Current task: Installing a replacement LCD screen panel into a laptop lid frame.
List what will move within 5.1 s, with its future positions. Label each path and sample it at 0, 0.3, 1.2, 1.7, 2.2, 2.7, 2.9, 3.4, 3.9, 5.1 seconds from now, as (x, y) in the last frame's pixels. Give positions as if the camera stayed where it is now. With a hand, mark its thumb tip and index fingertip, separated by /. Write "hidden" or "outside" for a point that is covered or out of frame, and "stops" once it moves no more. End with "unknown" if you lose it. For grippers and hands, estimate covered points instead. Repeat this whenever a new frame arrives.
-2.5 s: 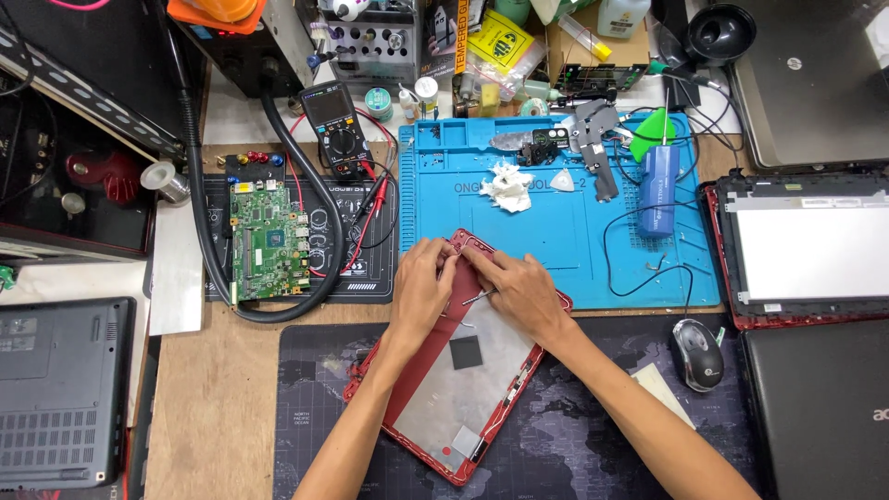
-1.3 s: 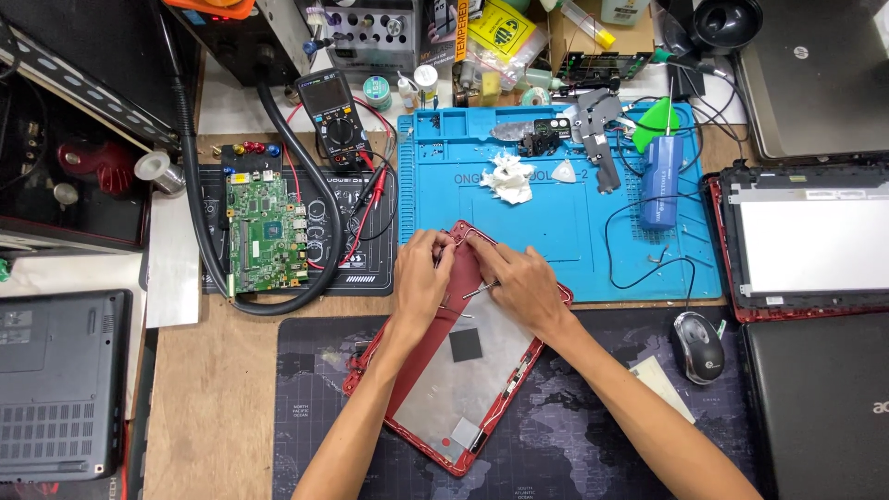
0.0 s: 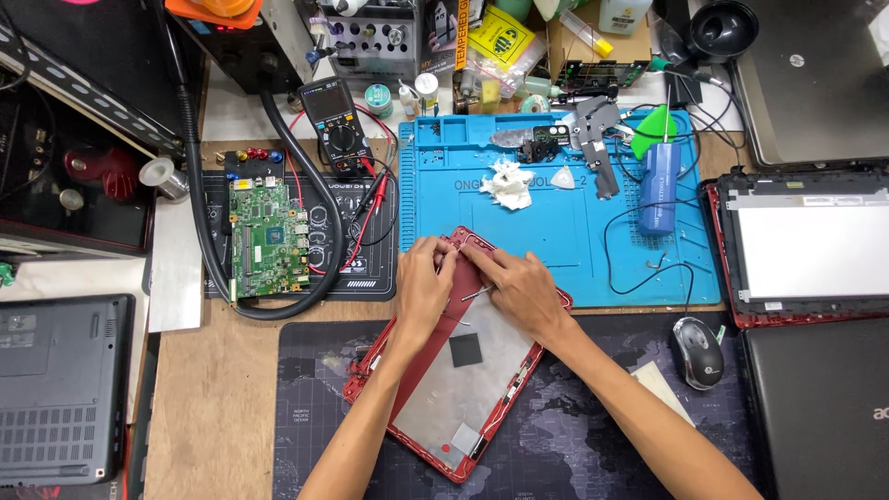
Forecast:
left hand: (454, 255)/(453, 258) (458, 259)/(458, 259) (450, 261)/(452, 255) (449, 252)/(447, 248) (449, 255)/(446, 252) (449, 253)/(447, 250) (448, 251)/(446, 246) (437, 243)/(435, 242) stops
right hand: (481, 267)/(464, 248) (484, 271)/(463, 249) (499, 274)/(461, 248) (495, 272)/(462, 246) (487, 269)/(463, 250) (487, 273)/(461, 258) (485, 271)/(462, 256) (485, 268)/(457, 250) (477, 272)/(453, 248) (469, 271)/(446, 247)

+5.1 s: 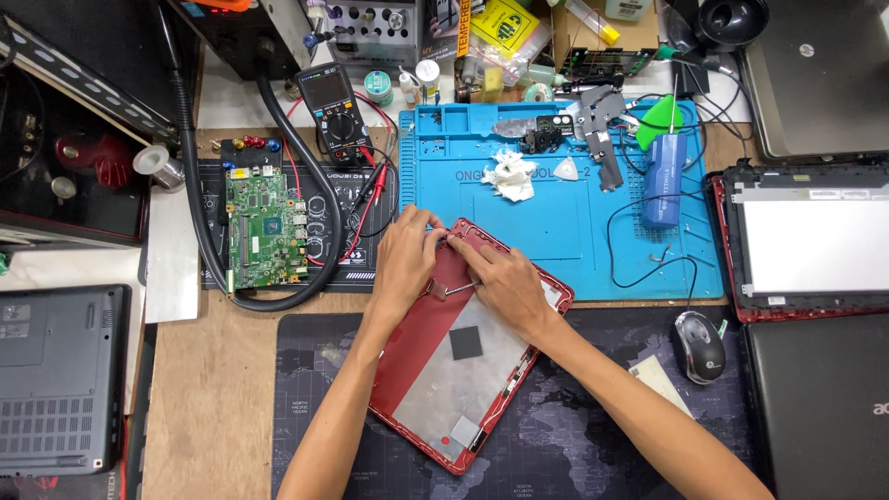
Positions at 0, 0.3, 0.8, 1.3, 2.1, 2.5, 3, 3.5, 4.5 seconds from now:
red laptop lid: (458, 346) (458, 345) (458, 346) (460, 345) (460, 342) (460, 344) (460, 346) (477, 330) (498, 279)
black precision screwdriver: (464, 287) (465, 287) (463, 288) (463, 289) (446, 334) (447, 314) (527, 275) (562, 248) (586, 288)
left hand: (442, 230)/(439, 232) (438, 234)/(433, 236) (428, 250)/(429, 250) (381, 277)/(381, 257) (378, 320)/(378, 309) (383, 351)/(376, 327) (392, 374)/(356, 334) (411, 354)/(401, 294) (453, 311)/(431, 260)
right hand: (471, 264)/(448, 240) (473, 264)/(448, 240) (471, 264)/(447, 240) (475, 265)/(449, 245) (432, 304)/(427, 297) (436, 292)/(432, 276) (517, 264)/(528, 256) (532, 248)/(544, 248) (567, 276)/(575, 259)

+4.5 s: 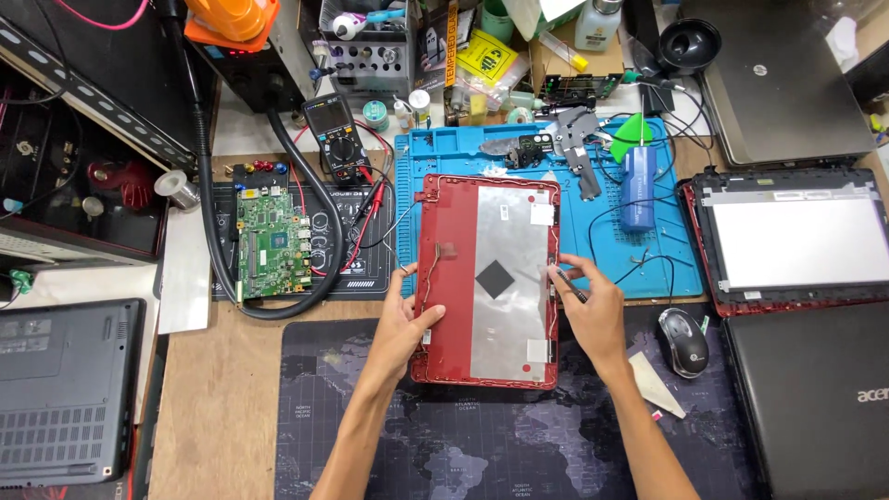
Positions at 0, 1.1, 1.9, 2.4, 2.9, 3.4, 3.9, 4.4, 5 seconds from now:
black precision screwdriver: (569, 285) (557, 289) (556, 269) (521, 245) (453, 165) (443, 166) (438, 143) (432, 104) (389, 72)
left hand: (446, 310)/(425, 264) (423, 296)/(395, 270) (397, 217)/(404, 219) (399, 204)/(409, 207) (397, 205)/(406, 207) stops
right hand: (551, 274)/(558, 259) (545, 271)/(556, 264) (553, 265)/(546, 249) (507, 245)/(501, 245) (470, 149)/(466, 140) (457, 146)/(458, 138) (454, 120)/(458, 115) (437, 101)/(436, 98) (391, 74)/(387, 73)

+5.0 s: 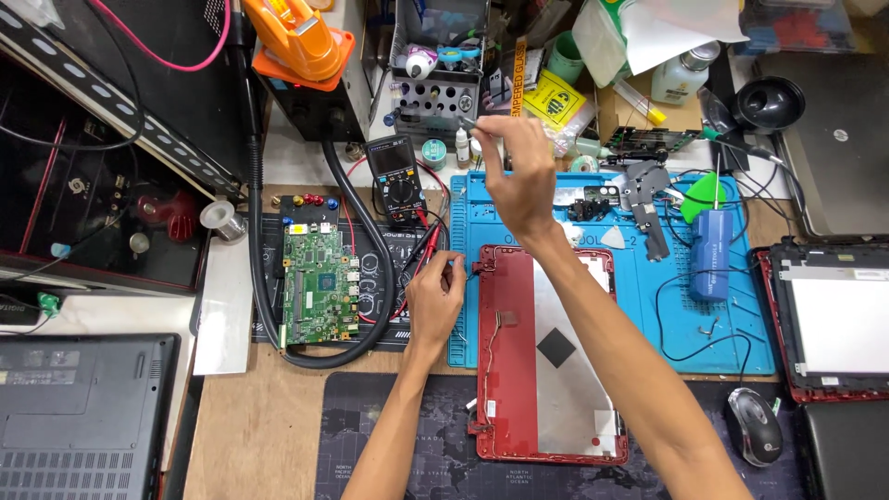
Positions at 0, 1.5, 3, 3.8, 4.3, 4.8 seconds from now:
LCD screen panel: (845, 324) (845, 324) (845, 324) (874, 315) outside outside
black screen bezel frame: (838, 318) (838, 318) (838, 318) (869, 310) outside (886, 322)
left hand: (458, 259)/(464, 264) (473, 264)/(479, 264) (719, 361)/(727, 348) (739, 338)/(755, 333) (840, 307)/(829, 283) outside/(833, 315)
right hand: (477, 128)/(473, 128) (581, 302)/(588, 312) (790, 327)/(838, 307) (792, 320)/(826, 305) (856, 329)/(881, 309) (836, 343)/(867, 323)

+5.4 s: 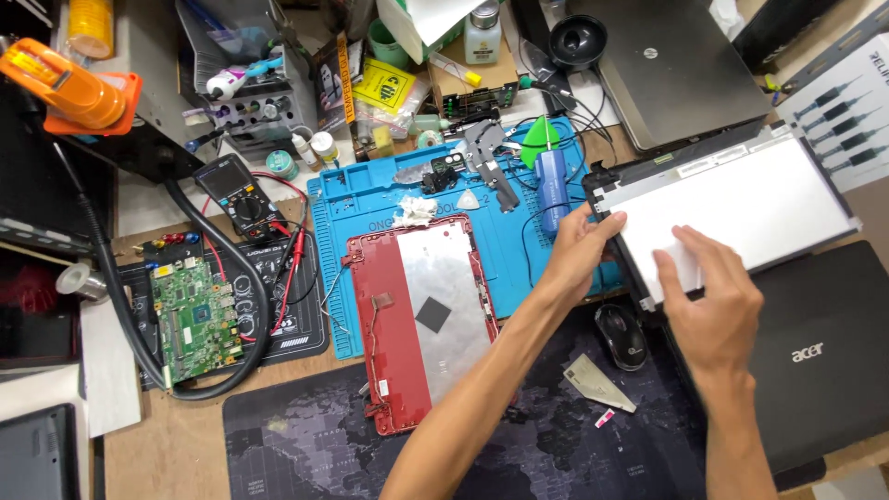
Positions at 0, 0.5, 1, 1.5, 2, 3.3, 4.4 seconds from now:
LCD screen panel: (726, 215) (619, 244) (511, 275) (475, 292) (471, 295) (475, 284) (423, 267)
black screen bezel frame: (720, 215) (612, 242) (506, 272) (471, 287) (467, 291) (480, 289) (627, 225)
left hand: (625, 213)/(625, 210) (479, 258)/(484, 243) (385, 307)/(390, 282) (360, 323)/(367, 302) (339, 311)/(366, 312) (367, 301)/(384, 306) (308, 291)/(336, 282)
right hand: (660, 253)/(674, 231) (773, 270)/(806, 245) (680, 291)/(633, 257) (586, 289)/(560, 286) (583, 292)/(558, 280) (597, 287)/(578, 292) (648, 283)/(655, 266)

